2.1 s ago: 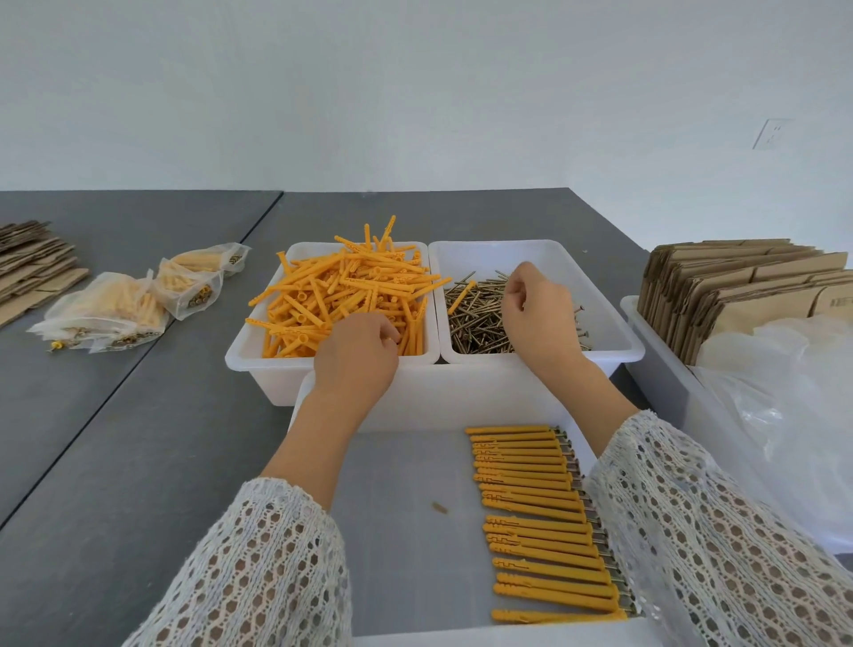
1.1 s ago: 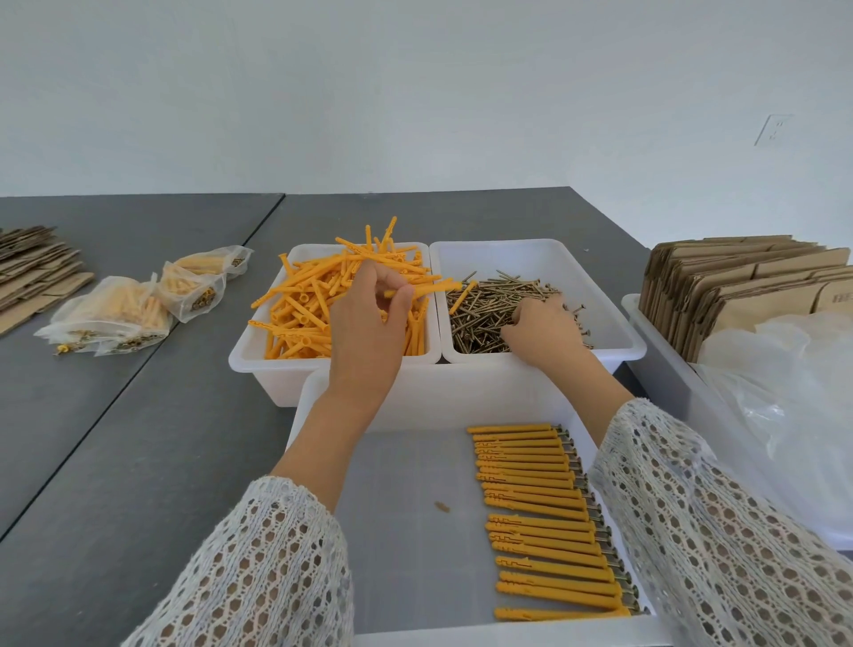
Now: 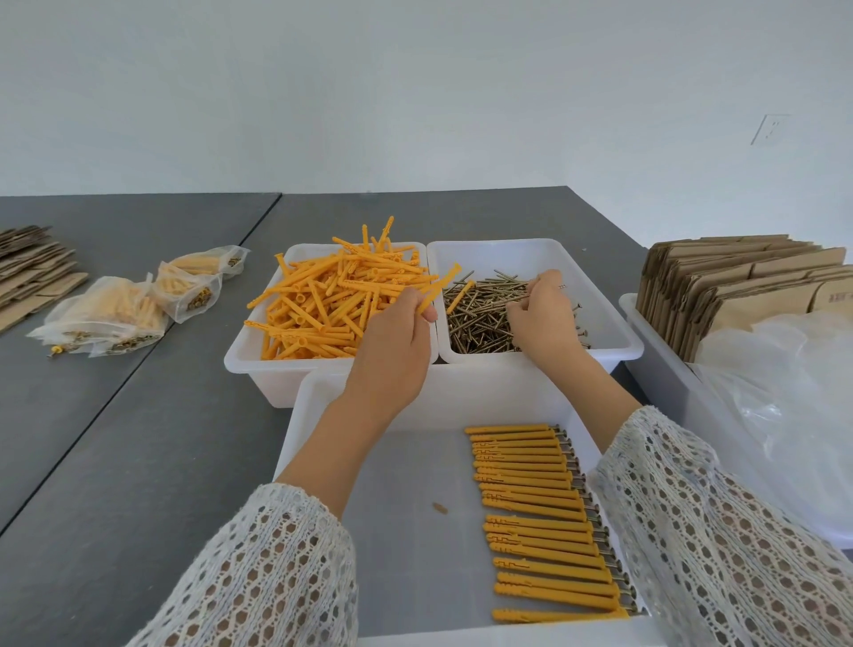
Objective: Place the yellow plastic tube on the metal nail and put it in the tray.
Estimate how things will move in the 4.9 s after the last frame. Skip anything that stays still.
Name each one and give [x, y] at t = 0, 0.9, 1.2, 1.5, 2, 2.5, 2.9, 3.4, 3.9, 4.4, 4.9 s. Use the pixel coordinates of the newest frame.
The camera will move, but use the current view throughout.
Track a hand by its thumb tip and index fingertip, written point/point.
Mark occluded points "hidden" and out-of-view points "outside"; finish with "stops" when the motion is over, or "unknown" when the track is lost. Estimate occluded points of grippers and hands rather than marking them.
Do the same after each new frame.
yellow plastic tube: [433, 292] [451, 310] [452, 310] [454, 309] [461, 316] [453, 282] [426, 363] [358, 450] [370, 446] [385, 442] [403, 436]
metal nail: [529, 292] [518, 292] [518, 292] [514, 293] [506, 298] [472, 262] [421, 303] [348, 450] hidden hidden hidden
left hand: [415, 310]/[430, 321] [434, 305]/[421, 340] [435, 305]/[422, 341] [442, 310]/[429, 341] [447, 314]/[431, 346] [436, 296]/[456, 317] [381, 278]/[413, 295] [373, 291]/[395, 302] [388, 315]/[404, 322] [407, 326]/[396, 322] [404, 324]/[369, 296]
right hand: [518, 301]/[528, 291] [534, 256]/[489, 298] [530, 254]/[492, 300] [530, 255]/[492, 301] [519, 254]/[487, 304] [442, 288]/[435, 302] [413, 329]/[417, 360] [391, 458]/[380, 447] [374, 419]/[359, 412] [384, 433]/[398, 436] [514, 315]/[517, 314]

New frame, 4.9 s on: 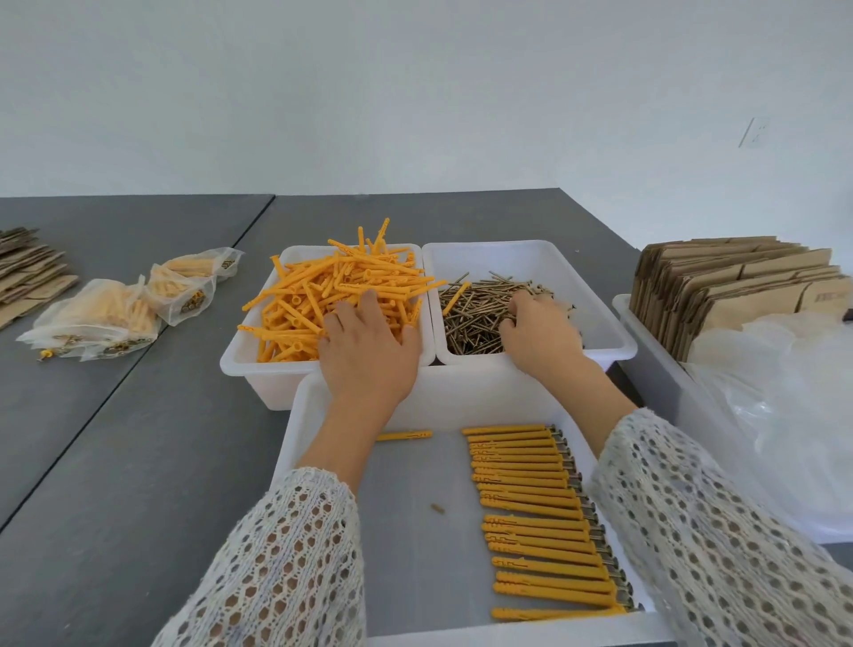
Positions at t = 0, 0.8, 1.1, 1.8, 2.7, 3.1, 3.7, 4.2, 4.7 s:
yellow plastic tube: hidden hidden hidden [437, 297] [405, 283] [440, 307] [399, 282] [407, 284] [407, 283]
metal nail: hidden hidden hidden [504, 281] [509, 276] [494, 300] [477, 307] [464, 306] [458, 308]
left hand: [401, 326]/[366, 298] [388, 328]/[389, 333] [388, 321]/[396, 309] [430, 304]/[436, 283] [409, 290]/[416, 287] [444, 290]/[438, 287] [396, 263]/[390, 262] stops
right hand: [510, 317]/[513, 315] [518, 337]/[508, 339] [526, 321]/[511, 309] [504, 278]/[513, 261] [511, 270]/[525, 259] [493, 297]/[507, 286] [484, 305]/[486, 293] [469, 308]/[465, 303] [462, 312]/[455, 308]

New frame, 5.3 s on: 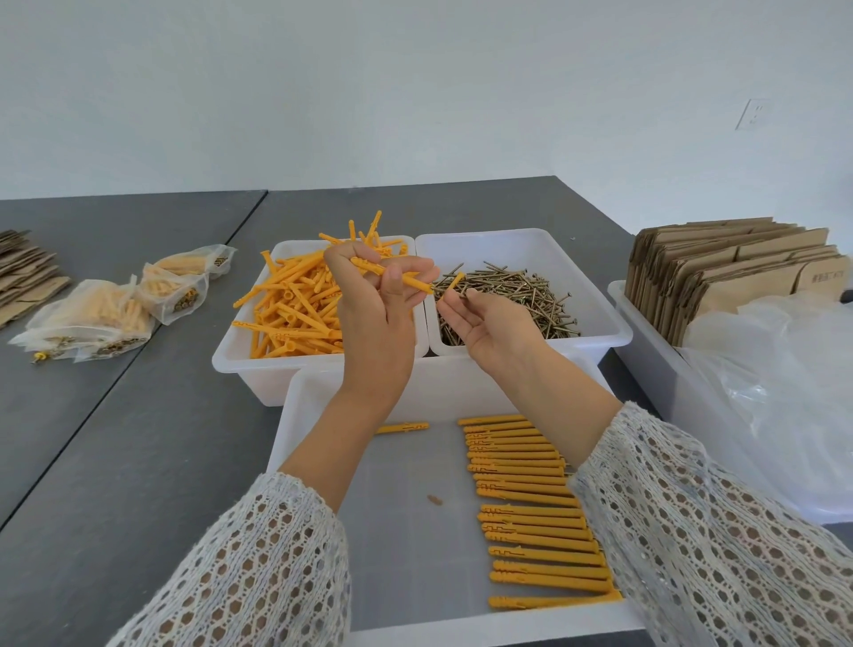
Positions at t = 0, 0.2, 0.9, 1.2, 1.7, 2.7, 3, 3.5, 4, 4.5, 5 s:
yellow plastic tube: [392, 273] [397, 275] [399, 273] [405, 277] [413, 279] [421, 286] [437, 287] [427, 319] [372, 465] [358, 464] [358, 439]
metal nail: [456, 295] [454, 294] [462, 289] [456, 295] [458, 298] [452, 306] [442, 287] [423, 254] [342, 459] hidden hidden
left hand: [389, 258]/[382, 259] [396, 259]/[388, 259] [403, 256]/[394, 259] [407, 258]/[399, 260] [414, 261]/[406, 261] [426, 273]/[420, 272] [441, 286]/[443, 285] [343, 261]/[366, 266] [351, 275]/[380, 282] [356, 284]/[385, 291] [337, 282]/[367, 285]
right hand: [463, 298]/[459, 292] [461, 298]/[456, 292] [474, 293]/[473, 288] [462, 299]/[458, 294] [463, 301]/[460, 296] [440, 286]/[428, 285] [453, 268]/[439, 268] [420, 302]/[413, 326] [382, 468]/[405, 461] [367, 447]/[367, 436] [393, 454]/[375, 431]

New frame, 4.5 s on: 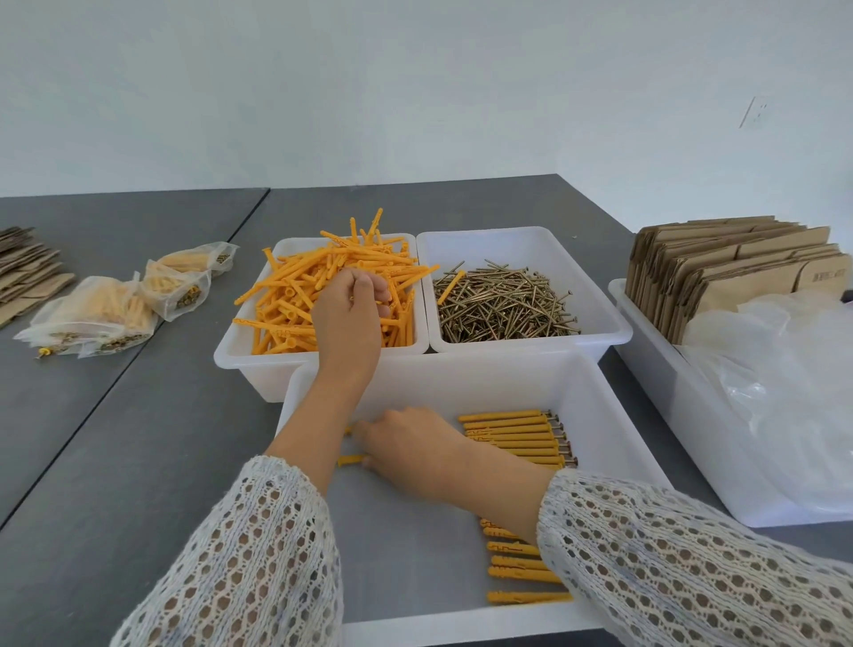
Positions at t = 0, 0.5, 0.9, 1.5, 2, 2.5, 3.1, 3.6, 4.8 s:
yellow plastic tube: [357, 460] [358, 435] [355, 435] [388, 433] stops
yellow plastic tube: hidden hidden hidden hidden hidden [394, 307] [400, 303] [406, 293] [411, 306]
metal nail: hidden hidden hidden hidden hidden hidden hidden [517, 253] [416, 259]
left hand: [356, 281]/[385, 288] [338, 279]/[367, 282] [341, 280]/[370, 285] [387, 319]/[399, 311] [392, 311]/[401, 316] [392, 313]/[406, 305] [393, 314]/[412, 286] [409, 295]/[417, 285] [415, 274]/[425, 271]
right hand: [367, 443]/[367, 432] [393, 451]/[375, 427] [378, 422]/[366, 412] [399, 325]/[413, 354] [488, 313]/[494, 311] [495, 313]/[507, 321] [496, 293]/[499, 300] [510, 248]/[507, 246] [418, 301]/[419, 304]

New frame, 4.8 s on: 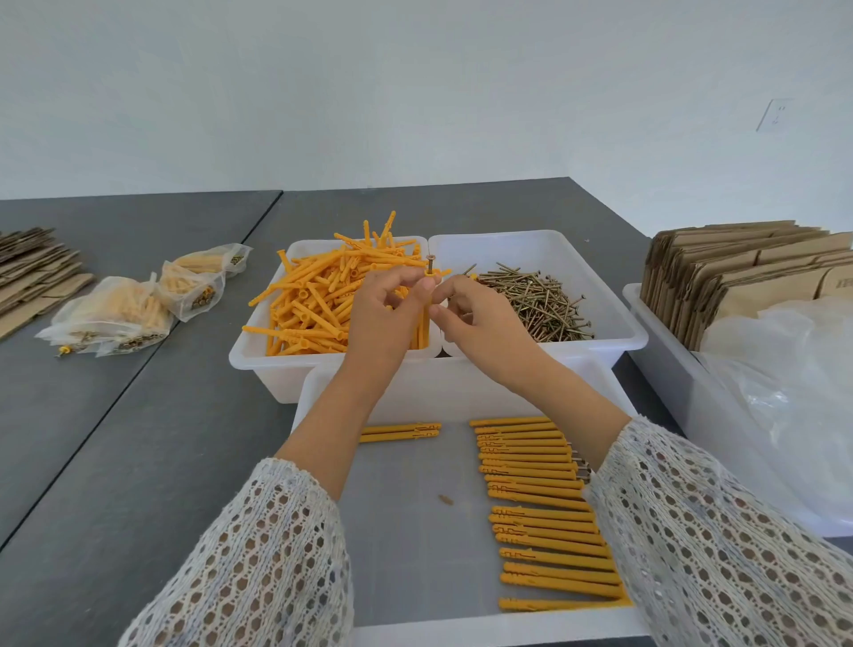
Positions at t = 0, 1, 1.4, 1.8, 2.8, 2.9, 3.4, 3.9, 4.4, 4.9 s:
yellow plastic tube: [425, 310] [380, 452] [366, 447] [362, 445] [392, 445] stops
metal nail: [431, 263] [357, 446] [347, 447] [347, 446] hidden hidden hidden hidden hidden hidden
yellow plastic tube: hidden hidden hidden hidden hidden hidden hidden [403, 295] [425, 294] [433, 298]
left hand: [430, 277]/[440, 275] [341, 253]/[378, 254] [351, 256]/[384, 258] [362, 269]/[387, 268] [387, 323]/[392, 320] [385, 326]/[391, 324] [387, 324]/[392, 325] [399, 298]/[396, 312] [421, 305]/[411, 331] [430, 313]/[417, 336]
right hand: [432, 304]/[433, 307] [392, 440]/[394, 443] [385, 432]/[374, 424] [384, 428]/[372, 416] [517, 315]/[504, 320] [515, 315]/[505, 326] [516, 318]/[521, 332] [525, 321]/[533, 340] [517, 326]/[520, 345] [510, 318]/[522, 341]

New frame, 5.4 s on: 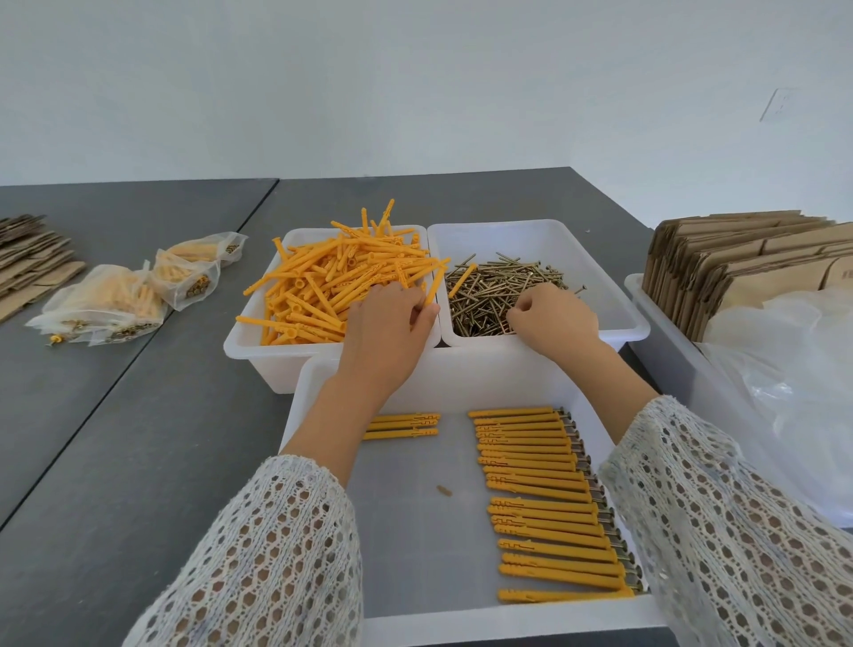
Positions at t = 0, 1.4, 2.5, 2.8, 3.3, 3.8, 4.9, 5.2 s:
yellow plastic tube: [433, 287] [453, 305] [452, 290] [422, 362] [375, 484] [373, 469] [366, 444] [366, 446]
metal nail: hidden [530, 268] [485, 260] [429, 300] [356, 481] [344, 468] hidden hidden
left hand: [429, 301]/[415, 324] [445, 310]/[453, 295] [458, 296]/[457, 323] [374, 253]/[416, 272] [380, 258]/[415, 271] [383, 263]/[414, 271] [385, 275]/[414, 282] [388, 305]/[398, 288]
right hand: [523, 314]/[529, 325] [559, 247]/[552, 252] [463, 278]/[461, 301] [415, 326]/[419, 349] [382, 478]/[391, 469] [392, 452]/[394, 450] [388, 425]/[375, 411] [386, 423]/[381, 424]

